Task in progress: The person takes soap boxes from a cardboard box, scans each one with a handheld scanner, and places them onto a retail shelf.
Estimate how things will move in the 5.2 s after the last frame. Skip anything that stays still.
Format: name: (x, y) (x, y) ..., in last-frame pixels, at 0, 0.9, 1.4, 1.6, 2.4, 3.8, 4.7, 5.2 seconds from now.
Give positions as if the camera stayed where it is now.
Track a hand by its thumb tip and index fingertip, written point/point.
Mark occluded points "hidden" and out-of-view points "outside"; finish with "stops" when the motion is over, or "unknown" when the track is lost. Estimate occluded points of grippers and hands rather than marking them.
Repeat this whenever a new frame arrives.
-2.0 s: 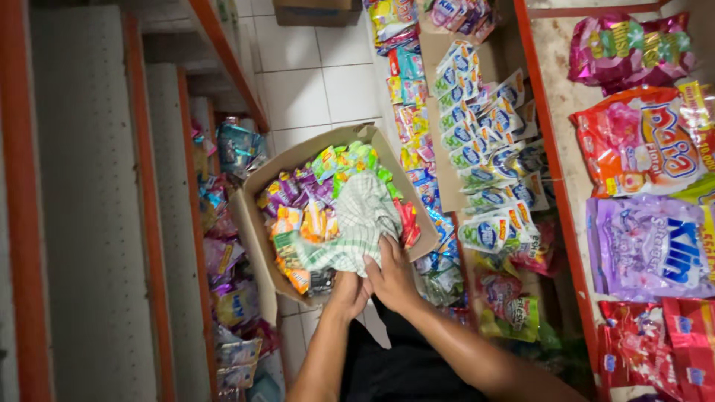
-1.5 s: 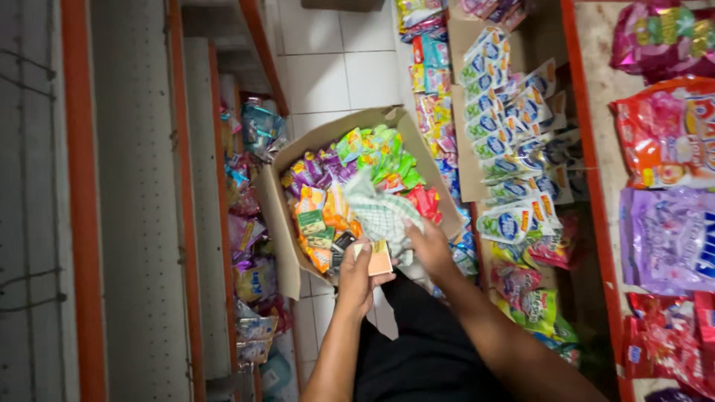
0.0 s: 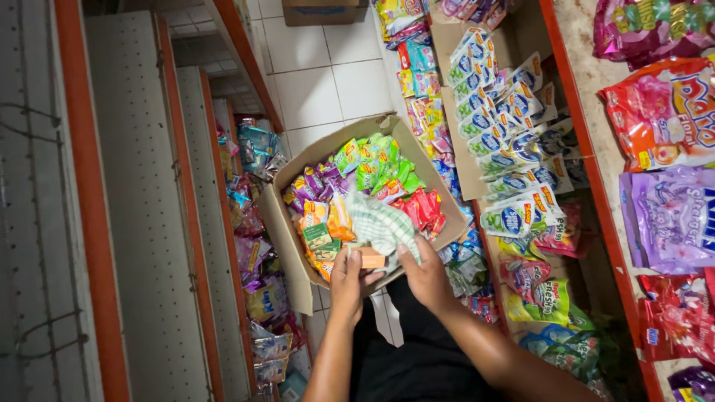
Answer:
green and white checked cloth: (382, 227) (366, 236) (365, 226) (353, 248) (355, 250) (345, 248) stops
orange soap box: (368, 259) (365, 271) (364, 279) (360, 292) (321, 273) outside outside outside
left hand: (356, 252)/(364, 247) (348, 250)/(347, 232) (342, 264)/(359, 261) (338, 272)/(357, 273) (320, 278)/(312, 269) outside outside outside
right hand: (396, 248)/(394, 238) (375, 278)/(365, 261) (392, 241)/(375, 230) (385, 251)/(370, 243) (380, 275)/(365, 268) outside outside outside

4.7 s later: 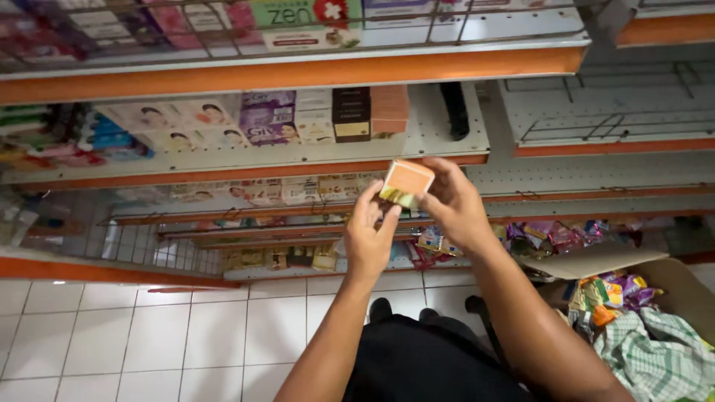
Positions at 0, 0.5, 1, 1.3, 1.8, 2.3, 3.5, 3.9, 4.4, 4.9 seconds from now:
green and white checked cloth: (661, 357) (661, 357) (661, 357) (661, 357) (661, 357) (661, 357) (661, 357) (661, 357) (661, 357) (624, 338)
orange soap box: (407, 184) (390, 124) (389, 115) (389, 116) (388, 120) (383, 115) (383, 115) (383, 115) hidden hidden
left hand: (398, 207)/(381, 177) (389, 161)/(373, 133) (393, 162)/(368, 132) (392, 162)/(366, 130) (370, 156)/(325, 135) (362, 153)/(314, 135) (359, 149)/(315, 132) (428, 218)/(414, 196) (509, 357)/(497, 345) (568, 331)/(560, 325)
right hand: (417, 193)/(422, 159) (405, 138)/(409, 105) (395, 133)/(407, 97) (392, 133)/(410, 96) (379, 134)/(399, 92) (377, 103)/(406, 67) (342, 71)/(350, 62) (496, 242)/(489, 239) (601, 366)/(603, 363) (578, 359)/(583, 359)

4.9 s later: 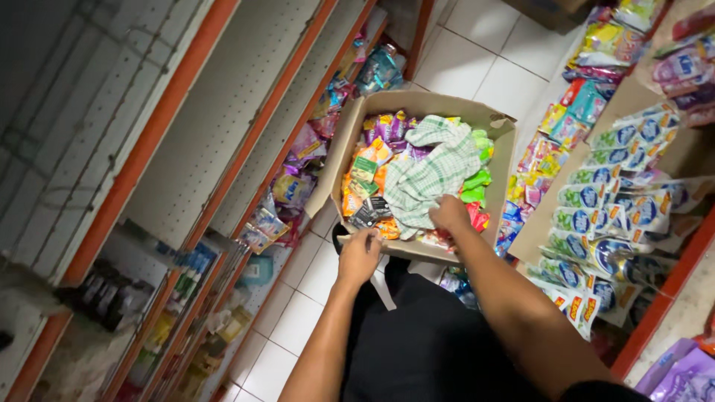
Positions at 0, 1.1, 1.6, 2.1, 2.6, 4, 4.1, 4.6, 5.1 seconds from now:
green and white checked cloth: (430, 175) (432, 196) (417, 196) (439, 207) (458, 201) (483, 175) stops
green soap box: (364, 170) (393, 165) (409, 182) (428, 201) (430, 197) (296, 240) (264, 262) (111, 364) outside
left hand: (380, 238)/(375, 233) (394, 173)/(385, 165) (410, 187)/(417, 181) (421, 191)/(430, 192) (424, 198)/(428, 190) (306, 261)/(288, 230) (282, 284)/(248, 256) (121, 389)/(111, 362) outside/(32, 399)
right hand: (430, 211)/(437, 199) (448, 202)/(442, 190) (419, 180)/(422, 172) (454, 181)/(440, 181) (476, 179)/(461, 178) (332, 239)/(320, 207) (282, 278)/(267, 231) (94, 354)/(95, 344) outside

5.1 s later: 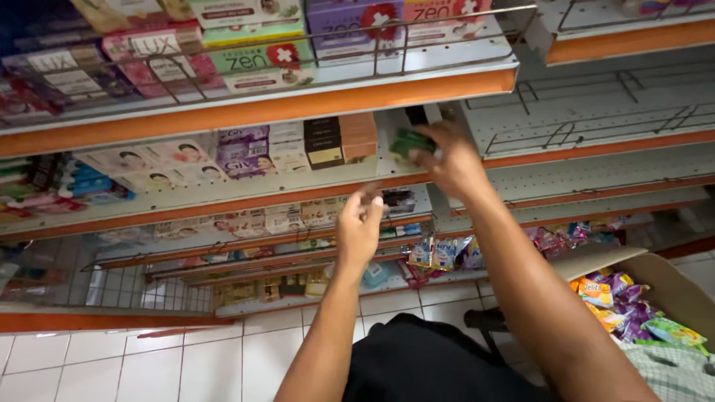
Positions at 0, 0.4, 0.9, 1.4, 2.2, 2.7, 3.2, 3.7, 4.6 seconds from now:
green and white checked cloth: (676, 371) (676, 371) (676, 371) (676, 371) (676, 371) (676, 371) (636, 365) (675, 318) (707, 305)
green soap box: (411, 146) (394, 140) (396, 143) (396, 143) hidden hidden hidden hidden hidden
green soap box: (577, 300) (577, 300) (577, 300) (577, 300) (580, 297) (604, 326) (618, 321) hidden hidden
left hand: (380, 200)/(375, 188) (376, 177)/(365, 161) (409, 211)/(407, 203) (504, 311)/(500, 310) (530, 350)/(521, 348) (567, 315)/(566, 314) (582, 303)/(586, 313) (590, 294)/(606, 315) (669, 309)/(655, 312)
right hand: (412, 156)/(417, 131) (397, 148)/(396, 125) (465, 193)/(467, 181) (580, 342)/(577, 345) (548, 304)/(565, 301) (573, 338)/(587, 322) (616, 383)/(620, 380) (623, 340)/(630, 326) (686, 343)/(674, 321)

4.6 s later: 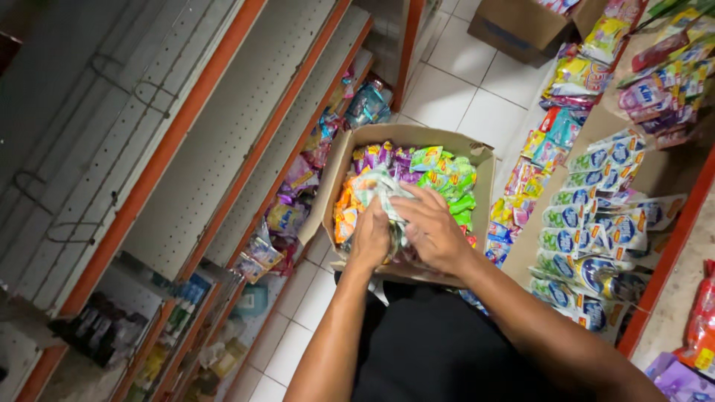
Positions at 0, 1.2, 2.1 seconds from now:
green and white checked cloth: (385, 195) (413, 206) (424, 209)
green soap box: hidden (384, 208) (399, 195)
left hand: (377, 212)/(392, 194) (328, 193)/(374, 180) (418, 207)/(389, 171)
right hand: (400, 240)/(390, 215) (423, 198)/(420, 189) (430, 200)/(425, 191)

